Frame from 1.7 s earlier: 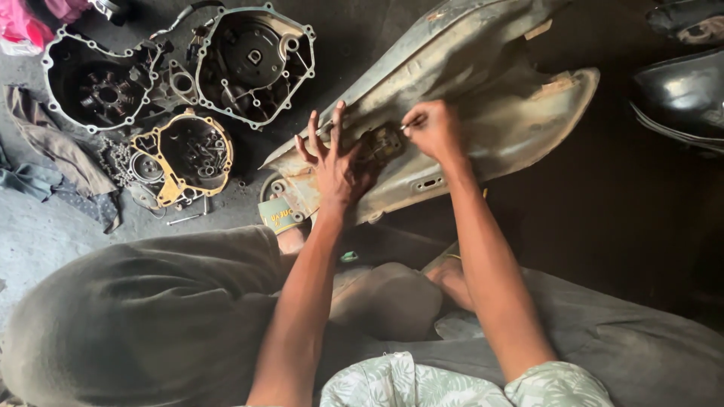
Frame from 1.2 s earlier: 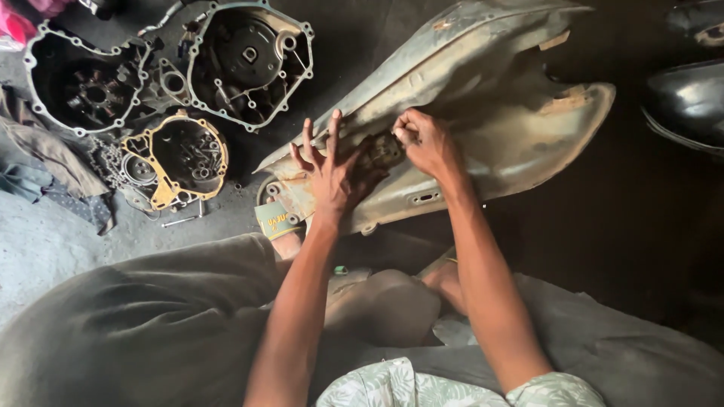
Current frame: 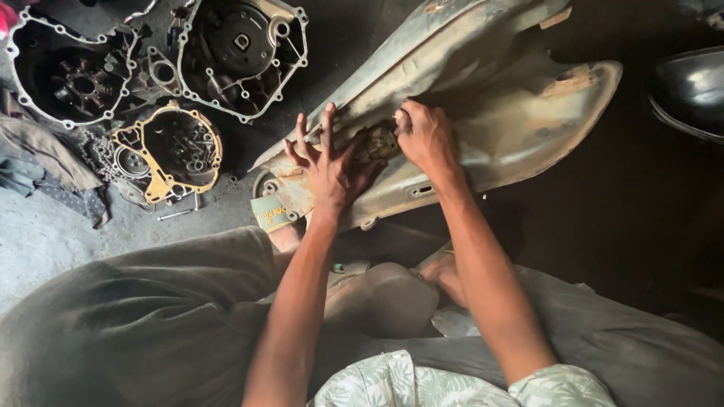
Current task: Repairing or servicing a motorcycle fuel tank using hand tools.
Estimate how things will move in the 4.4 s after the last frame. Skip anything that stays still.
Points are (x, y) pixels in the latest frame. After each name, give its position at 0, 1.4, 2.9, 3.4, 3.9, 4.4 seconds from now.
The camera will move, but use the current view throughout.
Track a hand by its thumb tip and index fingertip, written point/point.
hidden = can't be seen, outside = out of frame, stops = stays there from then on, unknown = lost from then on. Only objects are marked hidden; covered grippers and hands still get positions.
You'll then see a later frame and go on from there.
metal motorcycle fuel tank: (443, 111) (427, 118) (418, 106) (422, 108) (427, 103) (427, 103)
small metal screw: (398, 115) (393, 148) hidden hidden hidden hidden
left hand: (383, 162)/(366, 131) (377, 160)/(368, 131) (379, 152)/(362, 127) (380, 154)/(364, 129) (374, 146)/(366, 126) (380, 149)/(371, 128)
right hand: (399, 113)/(402, 112) (394, 147)/(390, 140) (398, 131)/(395, 125) (398, 135)/(398, 130) (395, 130)/(399, 118) (405, 133)/(398, 120)

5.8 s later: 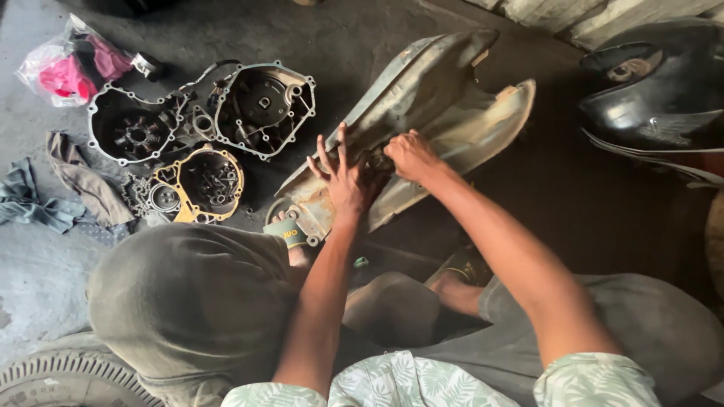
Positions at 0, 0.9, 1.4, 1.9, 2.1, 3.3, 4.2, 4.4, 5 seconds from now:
metal motorcycle fuel tank: (413, 133) (411, 125) (414, 130) (415, 125) (415, 127) (421, 129) (415, 133) (413, 132) (382, 114)
left hand: (389, 171)/(373, 150) (386, 165)/(370, 149) (381, 169)/(372, 149) (391, 166)/(374, 144) (392, 166)/(377, 142) (389, 168)/(373, 144) (385, 168)/(369, 146) (383, 169)/(368, 146) (371, 157)/(353, 152)
right hand: (397, 157)/(392, 155) (395, 159)/(389, 155) (394, 164)/(391, 153) (404, 154)/(393, 147) (409, 157)/(403, 156) (403, 156)/(392, 151) (396, 163)/(393, 156) (391, 161)/(393, 151) (483, 149)/(495, 141)

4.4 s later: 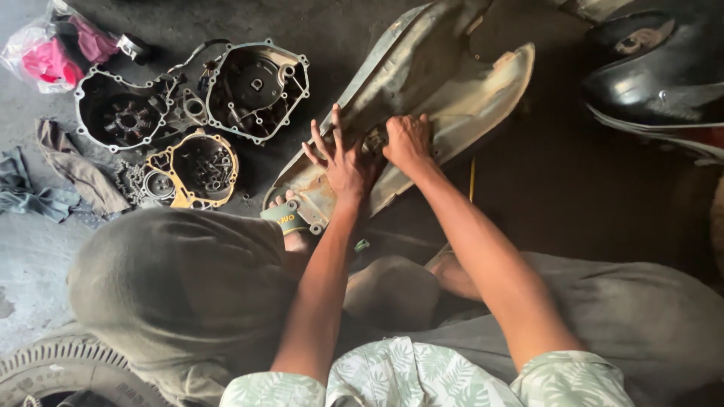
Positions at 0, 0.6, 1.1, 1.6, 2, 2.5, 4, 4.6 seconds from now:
metal motorcycle fuel tank: (409, 111) (375, 95) (380, 95) (404, 89) (404, 80) (397, 92) (388, 94) (388, 91)
blue T-handle wrench: hidden hidden hidden hidden hidden (638, 35) (405, 80) (408, 79)
left hand: (382, 152)/(364, 130) (368, 141)/(349, 138) (376, 146)/(353, 130) (387, 143)/(361, 135) (384, 141)/(357, 127) (378, 140)/(355, 124) (372, 130)/(355, 118) (374, 132)/(353, 119)
right hand: (390, 143)/(392, 132) (486, 120)/(497, 111) (477, 162)/(477, 159) (456, 77)/(464, 72) (517, 47)/(528, 43) (663, 21)/(668, 15) (398, 77)/(398, 61) (408, 81)/(401, 60)

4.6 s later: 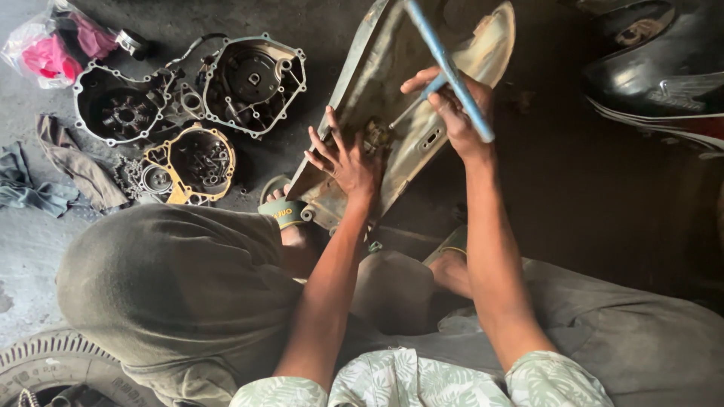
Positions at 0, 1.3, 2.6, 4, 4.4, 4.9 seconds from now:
metal motorcycle fuel tank: (402, 102) (400, 102) (402, 103) (409, 102) (415, 108) (410, 109)
blue T-handle wrench: (427, 93) (428, 82) (471, 66) (467, 61) (459, 73) (441, 59)
left hand: (387, 142)/(365, 129) (387, 145)/(365, 131) (384, 144)/(363, 129) (367, 140)/(368, 126) stops
right hand: (427, 95)/(420, 74) (425, 84)/(431, 68) (488, 57)/(504, 45) (490, 33)/(504, 25) (463, 60)/(500, 40) (392, 106)/(392, 103)

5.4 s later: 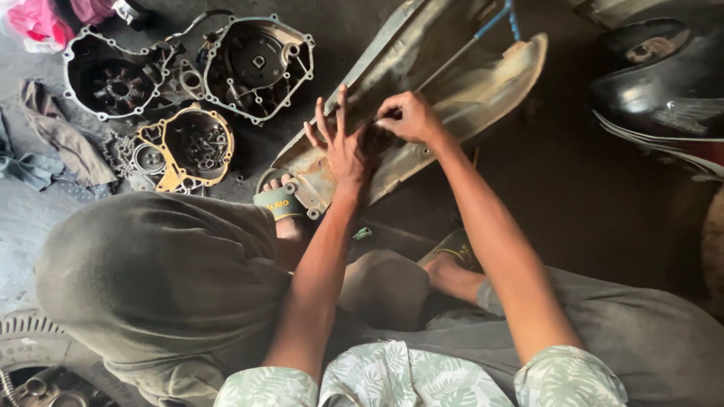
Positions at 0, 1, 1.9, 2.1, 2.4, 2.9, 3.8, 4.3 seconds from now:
left hand: (373, 133)/(372, 116) (399, 154)/(387, 120) (390, 155)/(371, 118) (391, 153)/(370, 120) (388, 155)/(379, 124) (388, 157)/(381, 129) stops
right hand: (381, 123)/(380, 115) (412, 133)/(405, 126) (406, 144)/(403, 135) (404, 144)/(401, 132) (400, 150)/(398, 128) (403, 147)/(401, 127) (403, 156)/(403, 142) (408, 145)/(408, 142)

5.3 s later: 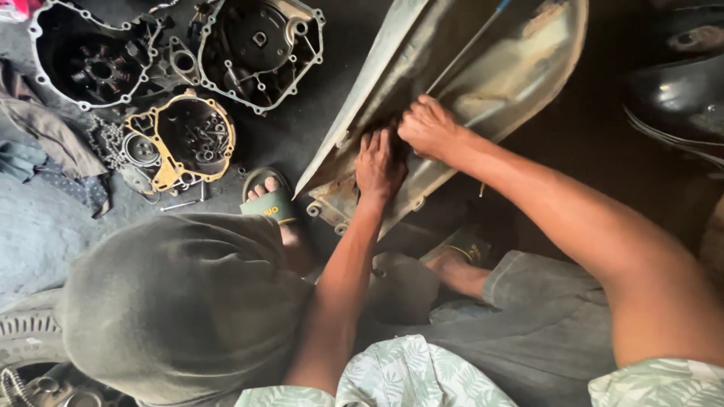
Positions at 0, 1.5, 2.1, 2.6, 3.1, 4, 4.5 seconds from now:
metal motorcycle fuel tank: (439, 88) (434, 85) (432, 77) (429, 71) (420, 71) (418, 77) (417, 86)
blue T-handle wrench: (475, 38) (475, 38) (468, 24) (497, 51) (473, 79) (459, 104) (463, 116)
left hand: (399, 153)/(391, 128) (395, 153)/(388, 124) (400, 138)/(387, 115) (396, 141)/(391, 108) (393, 126)/(386, 92) (394, 130)/(387, 94) (391, 133)/(386, 103)
right hand: (414, 137)/(413, 131) (408, 138)/(410, 129) outside (517, 17)/(528, 3) (474, 50)/(483, 33) (458, 93)/(447, 70) (460, 107)/(447, 81)

